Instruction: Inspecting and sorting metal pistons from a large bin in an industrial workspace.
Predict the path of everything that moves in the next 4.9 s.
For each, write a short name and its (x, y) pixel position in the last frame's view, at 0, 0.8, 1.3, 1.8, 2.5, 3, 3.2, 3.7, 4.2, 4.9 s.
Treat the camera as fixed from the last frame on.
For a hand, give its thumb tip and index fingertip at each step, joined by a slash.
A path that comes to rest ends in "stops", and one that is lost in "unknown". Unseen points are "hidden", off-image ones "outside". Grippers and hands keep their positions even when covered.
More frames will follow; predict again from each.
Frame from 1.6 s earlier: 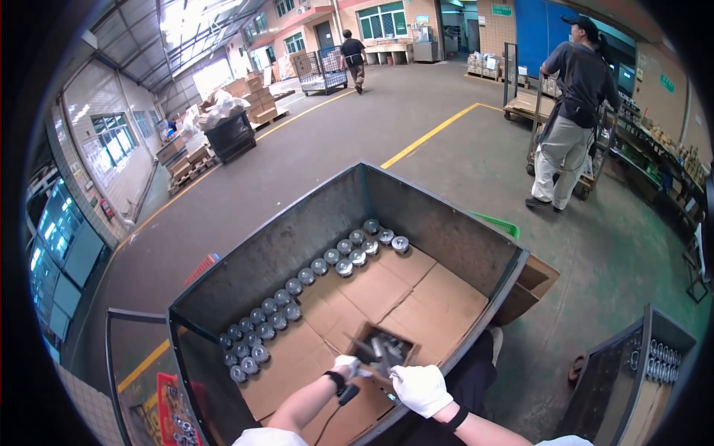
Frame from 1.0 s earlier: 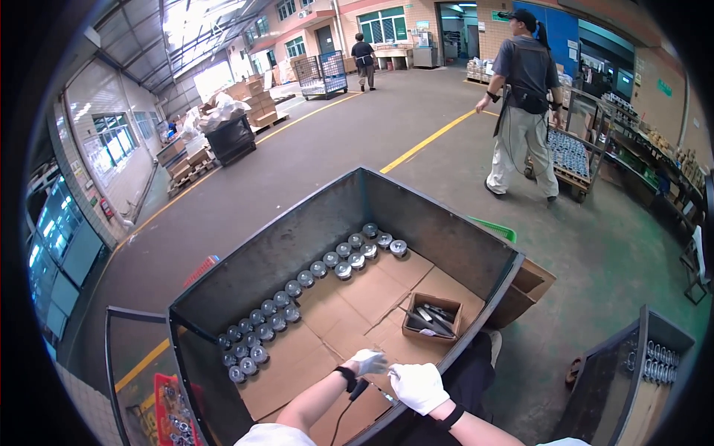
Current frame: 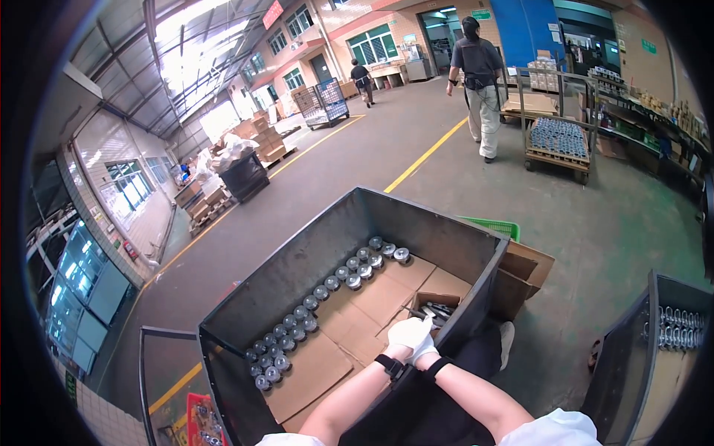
right hand: (402, 335)/(403, 335) (398, 331)/(398, 331) (405, 335)/(405, 338) (415, 328)/(410, 328) (402, 335)/(402, 333) (401, 336)/(401, 332) (411, 333)/(408, 330) (408, 332)/(424, 317) (403, 340)/(407, 342) (409, 342)/(414, 341)

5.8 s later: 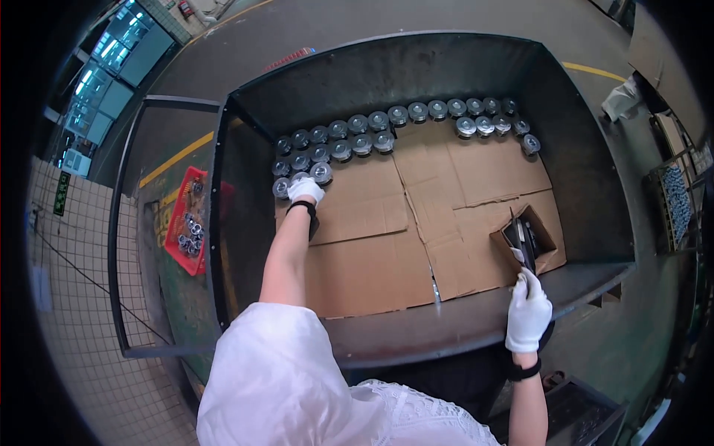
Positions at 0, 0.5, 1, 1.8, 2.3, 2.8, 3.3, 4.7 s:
silver metal piston: (321, 173) (323, 172) (388, 222) (556, 379) (544, 386) (532, 385) (533, 393) (529, 389)
left hand: (318, 190)/(309, 179) (332, 182)/(311, 163) (366, 211)/(363, 209) (527, 411)/(531, 381) (527, 388)/(526, 372) (519, 386)/(511, 373) (525, 405)/(537, 384) (523, 399)/(539, 376)
right hand: (522, 279)/(523, 272) (526, 296)/(525, 283) (512, 276)/(515, 272) (561, 382)/(554, 372) (548, 394)/(542, 383) (540, 396)/(533, 388) (538, 390)/(530, 376) (538, 393)/(542, 378)

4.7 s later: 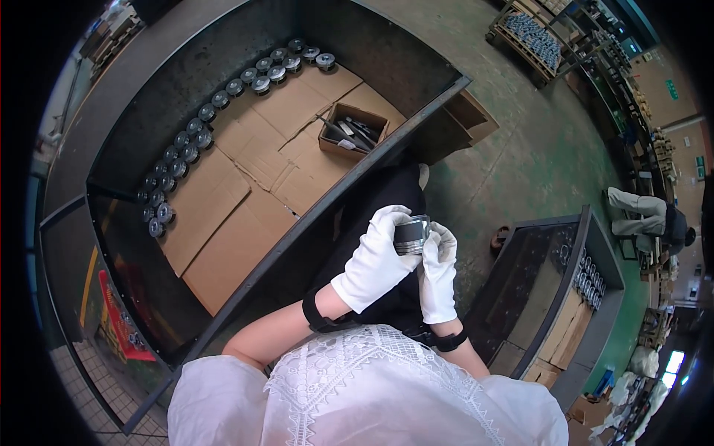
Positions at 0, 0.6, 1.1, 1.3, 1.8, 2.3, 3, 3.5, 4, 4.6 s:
silver metal piston: (409, 236) (422, 231) (415, 227) (419, 229) (416, 232) (415, 232) (434, 248) (419, 246) (177, 220) (261, 215)
left hand: (417, 252)/(405, 218) (414, 248)/(406, 219) (404, 246)/(396, 216) (396, 244)/(398, 216) (390, 238)/(395, 213) (371, 217)/(373, 208) (428, 265)/(419, 229) (417, 260)/(405, 220) (233, 214)/(215, 189) (275, 219)/(271, 218)
right hand: (431, 237)/(431, 224) (461, 232)/(427, 219) (428, 241)/(436, 213) (398, 247)/(437, 216) (390, 242)/(436, 227) (388, 241)/(431, 227) (450, 229)/(419, 213) (449, 218)/(414, 200) (321, 213)/(314, 171) (287, 203)/(289, 198)

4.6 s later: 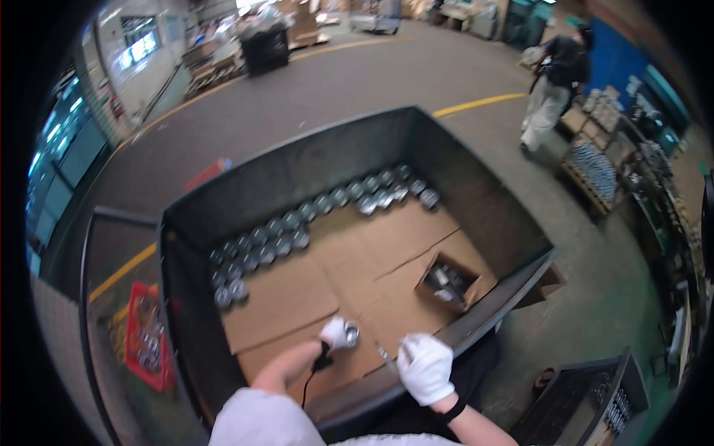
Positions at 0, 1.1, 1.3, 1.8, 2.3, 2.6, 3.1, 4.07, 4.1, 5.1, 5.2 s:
silver metal piston: (238, 290) (243, 283) (250, 281) (342, 301) (514, 418) (530, 402) (515, 398) (501, 398) (500, 399) (507, 384) (508, 388)
left hand: (354, 336)/(349, 333) (242, 288)/(240, 295) (251, 281)/(250, 283) (333, 288)/(329, 283) (458, 394)/(448, 374) (488, 408)/(475, 372) (493, 417)/(483, 391) (485, 382)/(479, 377) (486, 380)/(480, 378) (490, 397)/(479, 372) (492, 396)/(489, 371)
right hand: (404, 349)/(407, 346) (409, 356)/(405, 346) (405, 355)/(403, 345) (406, 349)/(408, 337) (485, 387)/(490, 351) (511, 391)/(515, 376) (511, 394)/(516, 388) (506, 392)/(504, 386) (509, 389)/(505, 384) (519, 382)/(507, 372) (518, 385)/(498, 376)

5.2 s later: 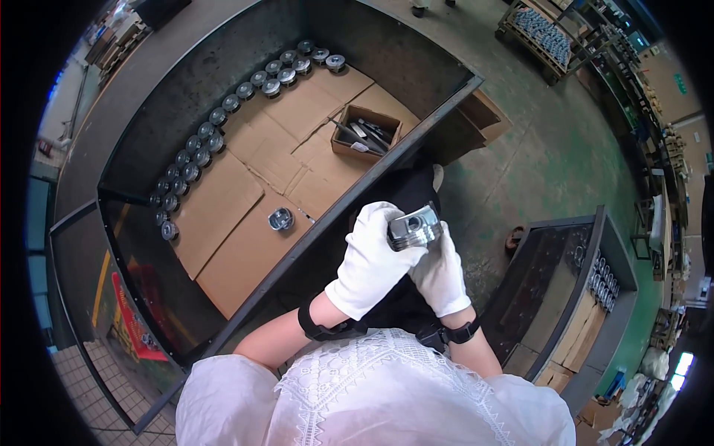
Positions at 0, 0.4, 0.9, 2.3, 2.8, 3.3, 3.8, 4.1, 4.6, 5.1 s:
silver metal piston: (414, 229) (419, 230) (417, 229) (425, 227) (422, 232) (422, 228) (422, 243) (420, 237) (417, 244) (262, 240)
left hand: (415, 247)/(397, 213) (419, 246)/(408, 216) (409, 242)/(398, 213) (402, 243)/(398, 215) (397, 242)/(399, 214) (423, 232)/(397, 204) (429, 255)/(412, 224) (428, 257)/(402, 214) (419, 253)/(401, 222) (278, 248)/(253, 222)
right hand: (448, 232)/(419, 222) (440, 229)/(414, 221) (450, 230)/(436, 216) (408, 251)/(448, 212) (399, 247)/(444, 225) (450, 232)/(427, 212) (434, 219)/(407, 207) (438, 215)/(403, 201) (439, 214)/(407, 203) (359, 210)/(341, 190)

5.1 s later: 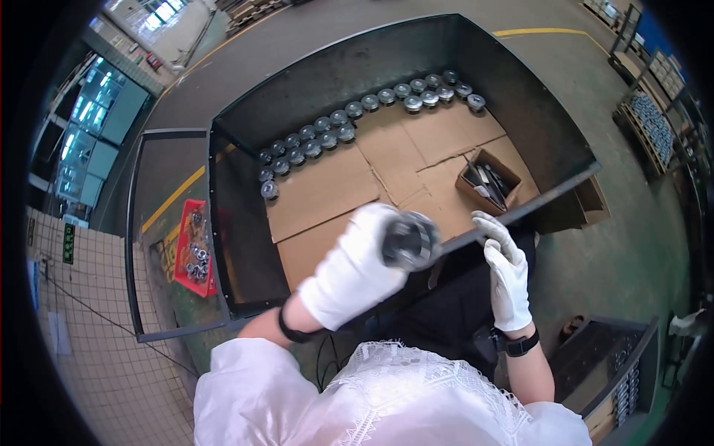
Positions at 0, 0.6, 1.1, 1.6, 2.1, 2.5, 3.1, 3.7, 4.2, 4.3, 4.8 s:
silver metal piston: (411, 241) (363, 187) (381, 202) (375, 217) (370, 225) stops
silver metal piston: (269, 190) (269, 190) (269, 190) (269, 190) (269, 190) (269, 190) (276, 182) (379, 218) (497, 340) (513, 325) (536, 293)
left hand: (408, 253)/(400, 222) (366, 199)/(357, 190) (383, 216)/(379, 201) (386, 228)/(382, 220) (293, 209)/(290, 212) (268, 194)/(274, 190) (282, 187)/(279, 190) (384, 206)/(380, 199) (455, 293)/(464, 275) (479, 269)/(481, 268) (505, 304)/(490, 290)
right hand: (486, 248)/(476, 225) (460, 209)/(459, 201) (461, 214)/(458, 206) (460, 210)/(457, 204) (465, 216)/(460, 208) (468, 220)/(461, 213) (458, 216)/(453, 212) (440, 217)/(440, 201) (482, 307)/(481, 267) (492, 307)/(491, 275) (530, 306)/(535, 297)

